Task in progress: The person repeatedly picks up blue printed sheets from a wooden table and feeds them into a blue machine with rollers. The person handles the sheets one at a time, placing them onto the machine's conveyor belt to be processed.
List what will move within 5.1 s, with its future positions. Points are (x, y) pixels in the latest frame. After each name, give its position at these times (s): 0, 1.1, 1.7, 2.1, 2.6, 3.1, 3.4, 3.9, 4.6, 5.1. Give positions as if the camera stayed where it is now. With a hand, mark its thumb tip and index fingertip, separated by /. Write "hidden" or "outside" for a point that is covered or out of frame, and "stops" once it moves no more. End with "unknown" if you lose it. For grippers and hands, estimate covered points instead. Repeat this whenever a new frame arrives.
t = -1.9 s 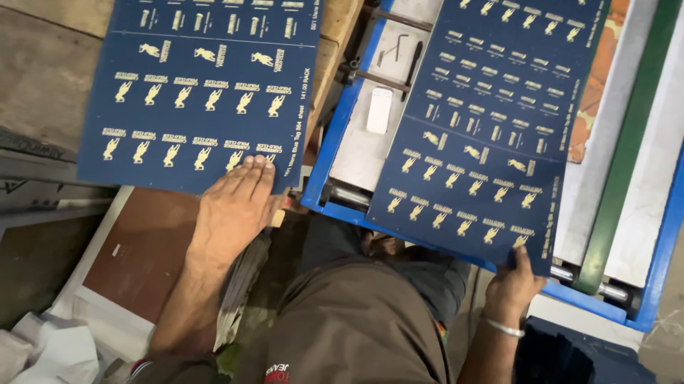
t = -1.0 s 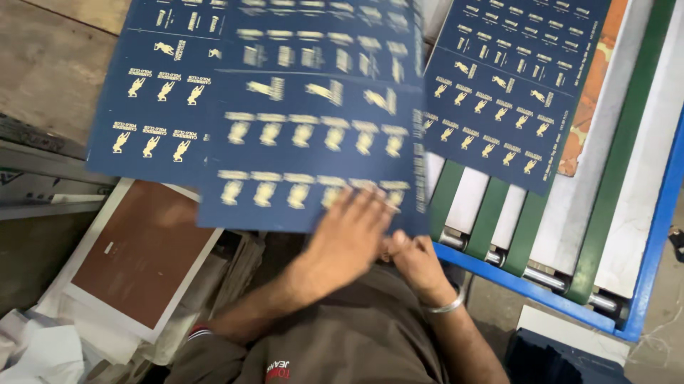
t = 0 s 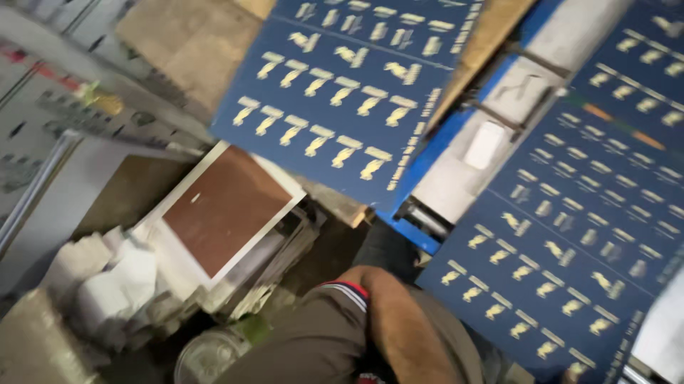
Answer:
blue printed sheet: (566, 240) outside outside outside outside outside outside outside hidden hidden
blue printed sheet: (347, 59) (342, 66) (536, 173) (557, 229) (572, 195) (650, 120) stops
blue printed sheet: hidden hidden (338, 51) (338, 51) (338, 51) (357, 43) (368, 22) (351, 56) (429, 28) (643, 164)
left hand: outside (345, 193)/(355, 165) (363, 208)/(365, 163) (351, 204)/(364, 173) (348, 201)/(364, 170) (332, 154)/(353, 127) (339, 159)/(358, 124) (333, 192)/(342, 152) (368, 169)/(388, 126) (394, 205)/(391, 150)
right hand: (585, 338)/(599, 342) (521, 267)/(511, 252) (612, 316)/(626, 305) (586, 370)/(600, 360) (599, 319)/(602, 315) (579, 336)/(615, 342) (573, 335)/(628, 357) (589, 309)/(647, 332) (520, 279)/(562, 274) (598, 269)/(618, 273)

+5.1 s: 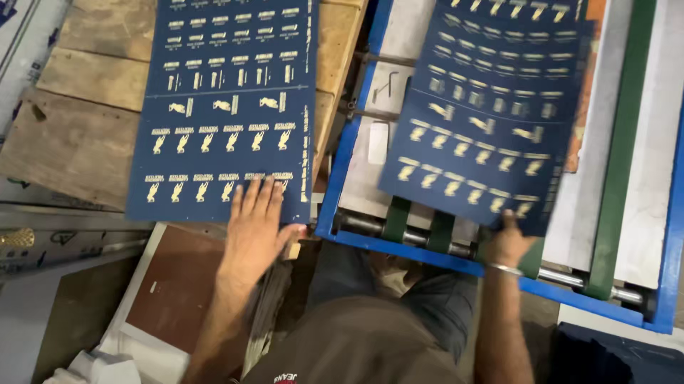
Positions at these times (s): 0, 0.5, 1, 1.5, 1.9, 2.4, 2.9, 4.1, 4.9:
blue printed sheet: (486, 117) (488, 87) (454, 71) (454, 71) (454, 71) (454, 71) hidden hidden hidden
blue printed sheet: (228, 96) (224, 112) (282, 137) (465, 162) (458, 167) (444, 134) (444, 134) (444, 134) hidden
blue printed sheet: hidden hidden (218, 108) (218, 108) (218, 108) (207, 114) (361, 130) (471, 149) (519, 91)
blue printed sheet: hidden hidden hidden hidden hidden hidden (215, 96) (215, 96) (305, 133)
left hand: (308, 228)/(285, 181) (283, 237)/(285, 202) (367, 250)/(369, 218) (283, 220)/(274, 187) (277, 222)/(278, 198) (247, 208)/(249, 185) (343, 249)/(326, 203) (282, 218)/(276, 191) (372, 254)/(372, 225)
right hand: (507, 208)/(524, 204) (523, 159)/(519, 155) (384, 231)/(374, 213) (525, 242)/(536, 237) (513, 234)/(521, 228) (467, 224)/(459, 217) (448, 217)/(455, 207) (518, 229)/(524, 229) (384, 233)/(374, 215)

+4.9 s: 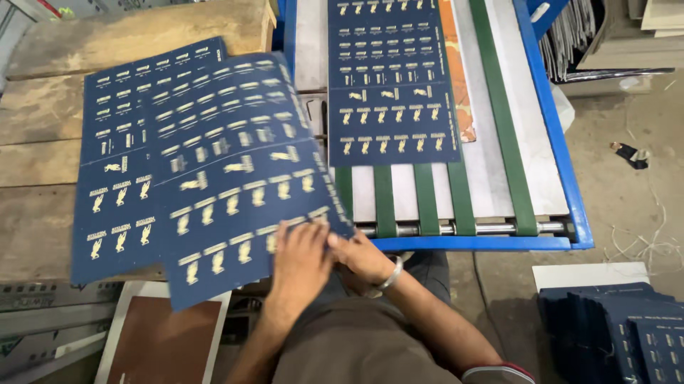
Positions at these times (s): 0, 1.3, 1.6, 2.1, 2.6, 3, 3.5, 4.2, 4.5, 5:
blue printed sheet: (240, 165) (383, 154) (382, 128) (331, 91) (331, 91) (331, 91) (331, 91) hidden hidden hidden
blue printed sheet: (118, 160) (118, 160) (118, 160) (189, 161) (356, 143) (393, 170) (389, 149) (407, 83) stops
blue printed sheet: hidden hidden hidden (147, 156) (147, 156) (147, 156) (147, 156) (218, 163) (313, 153) (407, 166)
left hand: (327, 252)/(320, 227) (235, 244)/(227, 220) (234, 249)/(229, 222) (297, 242)/(295, 220) (235, 242)/(219, 218) (225, 236)/(219, 223) (238, 247)/(228, 224) (283, 241)/(282, 221) (323, 313)/(328, 298) (312, 336)/(310, 327)
right hand: (334, 232)/(323, 222) (457, 213)/(461, 206) (446, 185)/(447, 187) (337, 243)/(326, 224) (449, 202)/(453, 193) (471, 243)/(474, 233) (457, 210)/(461, 203) (341, 238)/(329, 224) (404, 198)/(401, 191) (464, 241)/(470, 234)

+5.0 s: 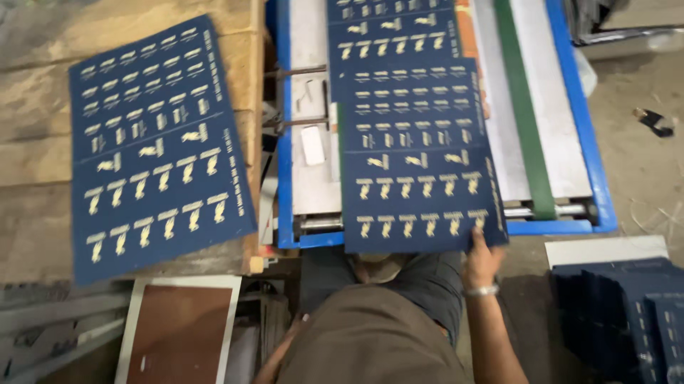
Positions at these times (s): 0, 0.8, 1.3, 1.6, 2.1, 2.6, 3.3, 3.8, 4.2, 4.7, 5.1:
blue printed sheet: (417, 153) (401, 119) (384, 73) (384, 73) (384, 73) (384, 73) (384, 73) hidden hidden hidden hidden
blue printed sheet: (152, 144) (152, 144) (145, 156) (261, 146) (421, 132) (395, 163) (369, 20) stops
blue printed sheet: hidden hidden (136, 150) (136, 150) (136, 150) (136, 150) (146, 151) (266, 133) (381, 115) (366, 167) (349, 140)
left hand: (322, 324)/(319, 315) (240, 250)/(232, 218) (247, 234)/(245, 215) (332, 261)/(314, 222) (242, 234)/(224, 210) (234, 246)/(225, 220) (223, 253)/(219, 221) (343, 245)/(330, 212) (250, 227)/(217, 199) (246, 248)/(229, 215) (243, 247)/(227, 217)
right hand: (476, 229)/(483, 221) (461, 185)/(468, 182) (374, 217)/(366, 206) (356, 207)/(353, 199) (486, 198)/(493, 193) (467, 239)/(471, 233) (409, 202)/(403, 200) (340, 211)/(331, 205) (455, 182)/(460, 174) (476, 247)/(485, 237) (470, 200)/(477, 194)

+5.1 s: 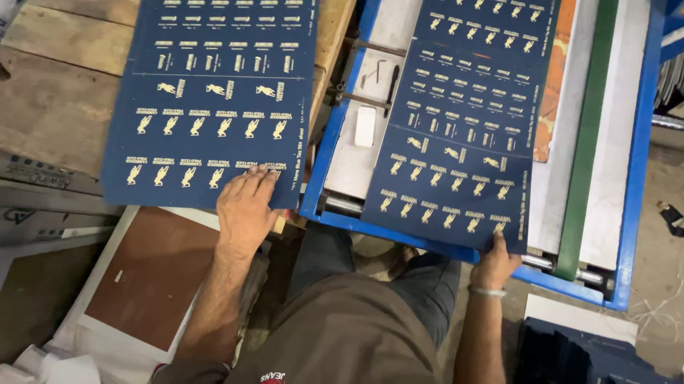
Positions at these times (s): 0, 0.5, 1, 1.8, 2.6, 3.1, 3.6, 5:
blue printed sheet: (456, 146) (460, 89) (460, 89) (460, 89) (460, 89) hidden hidden hidden
blue printed sheet: (219, 82) (218, 84) (301, 92) (463, 167) (500, 89) stops
blue printed sheet: hidden hidden (158, 78) (158, 78) (216, 80) (357, 105) (481, 148) (527, 4)
left hand: (276, 205)/(273, 170) (255, 200)/(265, 171) (366, 244)/(364, 205) (284, 197)/(282, 168) (240, 191)/(245, 162) (357, 241)/(351, 197) (277, 186)/(266, 154) (279, 176)/(279, 157)
right hand: (499, 233)/(507, 228) (437, 226)/(430, 218) (394, 214)/(386, 205) (522, 270)/(525, 260) (449, 215)/(443, 209) (411, 202)/(410, 198) (511, 240)/(519, 234) (413, 213)/(405, 199)

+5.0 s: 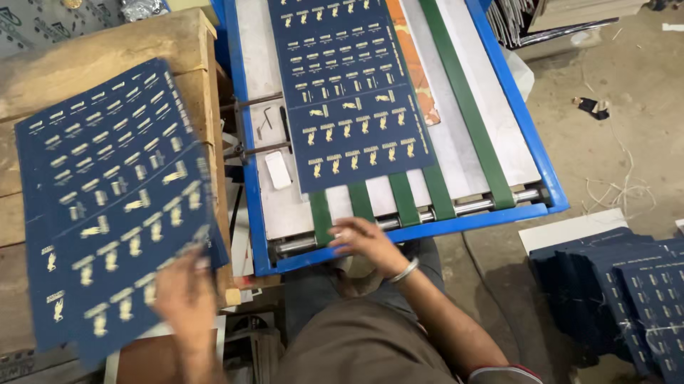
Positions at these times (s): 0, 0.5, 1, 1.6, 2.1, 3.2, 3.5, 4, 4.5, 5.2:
blue printed sheet: (134, 201) (294, 162) (378, 158) (359, 153) (323, 55) (323, 55) (323, 55) (323, 55) hidden hidden
blue printed sheet: (45, 267) (45, 267) (45, 267) (45, 267) (113, 204) (377, 153) (351, 189) (332, 142) (200, 128) (200, 128)
blue printed sheet: hidden hidden hidden hidden hidden (116, 205) (116, 205) (116, 205) (128, 210) (370, 151)
left hand: (206, 269)/(196, 252) (246, 269)/(211, 241) (211, 286)/(190, 257) (206, 288)/(191, 263) (189, 296)/(182, 267) (215, 292)/(194, 260) (213, 295)/(193, 264) (212, 297)/(193, 267) (201, 282)/(195, 263) (223, 275)/(196, 254)
right hand: (347, 234)/(338, 224) (398, 202)/(396, 197) (455, 226)/(456, 219) (438, 202)/(441, 196) (389, 210)/(383, 206) (450, 221)/(455, 212) (447, 253)/(451, 244) (420, 188)/(424, 185) (349, 239)/(339, 230) (446, 206)/(452, 196)

